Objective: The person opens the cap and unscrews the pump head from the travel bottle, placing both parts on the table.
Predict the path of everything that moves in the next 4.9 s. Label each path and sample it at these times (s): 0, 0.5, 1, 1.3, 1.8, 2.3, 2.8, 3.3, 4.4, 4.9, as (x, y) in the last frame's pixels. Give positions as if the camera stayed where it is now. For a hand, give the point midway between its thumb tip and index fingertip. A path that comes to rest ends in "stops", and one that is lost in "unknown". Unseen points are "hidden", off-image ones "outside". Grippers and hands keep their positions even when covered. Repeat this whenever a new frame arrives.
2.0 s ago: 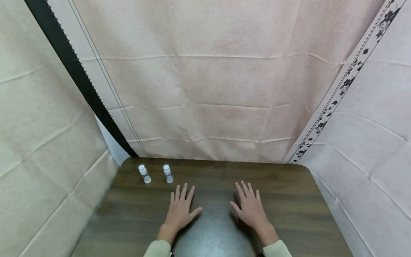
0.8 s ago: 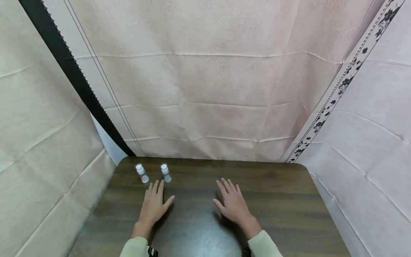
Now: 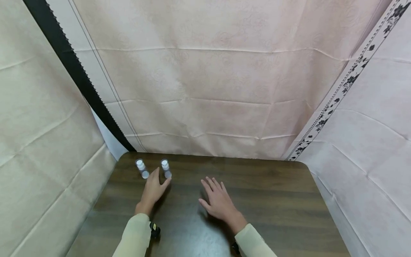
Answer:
small clear travel bottle: (168, 172) (168, 172) (167, 172) (167, 172) (169, 172) (173, 171) (181, 173) (190, 177) (207, 182) (212, 186)
clear plastic cap: (164, 163) (164, 163) (164, 163) (164, 162) (168, 162) (177, 162) (188, 164) (201, 167) (219, 180) (224, 184)
white pump head: (165, 165) (165, 165) (165, 165) (165, 165) (168, 165) (176, 165) (186, 167) (198, 170) (215, 180) (221, 184)
left hand: (162, 173) (165, 169) (165, 168) (166, 169) (169, 169) (175, 170) (184, 170) (194, 174) (207, 181) (212, 185)
right hand: (199, 190) (194, 190) (190, 188) (190, 187) (190, 185) (198, 178) (203, 172) (207, 169) (215, 179) (220, 184)

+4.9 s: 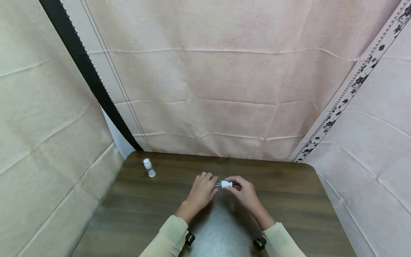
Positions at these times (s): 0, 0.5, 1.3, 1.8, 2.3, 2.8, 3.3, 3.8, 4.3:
small clear travel bottle: (217, 186) (221, 188) (222, 191) (223, 192) (222, 192) (218, 192) (216, 191) (213, 190) (211, 190)
clear plastic cap: (229, 184) (234, 188) (235, 190) (236, 192) (236, 192) (235, 190) (237, 186) (242, 180) (243, 177)
white pump head: (226, 184) (230, 188) (232, 190) (232, 192) (232, 192) (229, 191) (227, 188) (223, 186) (222, 185)
left hand: (217, 185) (220, 187) (223, 190) (224, 191) (223, 192) (219, 191) (218, 190) (216, 188) (215, 189)
right hand: (225, 184) (229, 187) (231, 189) (232, 191) (231, 191) (233, 190) (236, 187) (240, 181) (238, 177)

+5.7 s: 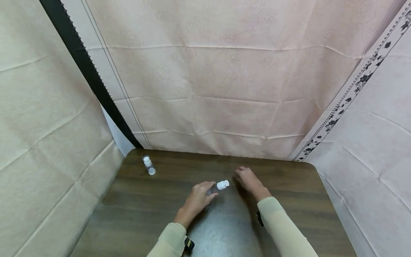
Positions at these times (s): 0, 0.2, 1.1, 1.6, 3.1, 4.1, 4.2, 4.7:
small clear travel bottle: (211, 190) (212, 190) (212, 190) (214, 190) (223, 195) (228, 197) stops
white pump head: (223, 185) (223, 186) (223, 186) (225, 187) (233, 194) (238, 197) stops
left hand: (215, 188) (216, 189) (215, 189) (217, 189) (223, 194) (227, 196) stops
right hand: (235, 176) (234, 178) (235, 175) (239, 176) (234, 188) (234, 196) stops

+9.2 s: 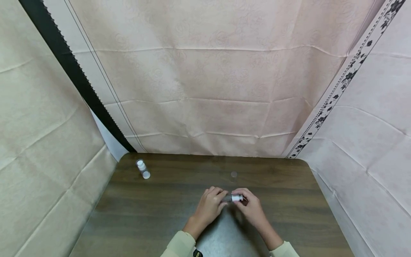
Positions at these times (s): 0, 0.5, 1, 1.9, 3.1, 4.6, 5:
right hand: (231, 198) (233, 192) (232, 196) (232, 196) (234, 196) (235, 193) (237, 192)

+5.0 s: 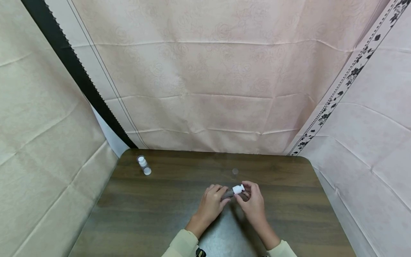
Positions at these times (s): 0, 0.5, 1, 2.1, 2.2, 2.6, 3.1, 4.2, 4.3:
white pump head: (238, 189) (240, 186) (246, 181) (251, 173) (252, 173) (254, 173) (256, 176) stops
right hand: (238, 189) (239, 187) (246, 181) (250, 173) (251, 173) (254, 172) (255, 175) stops

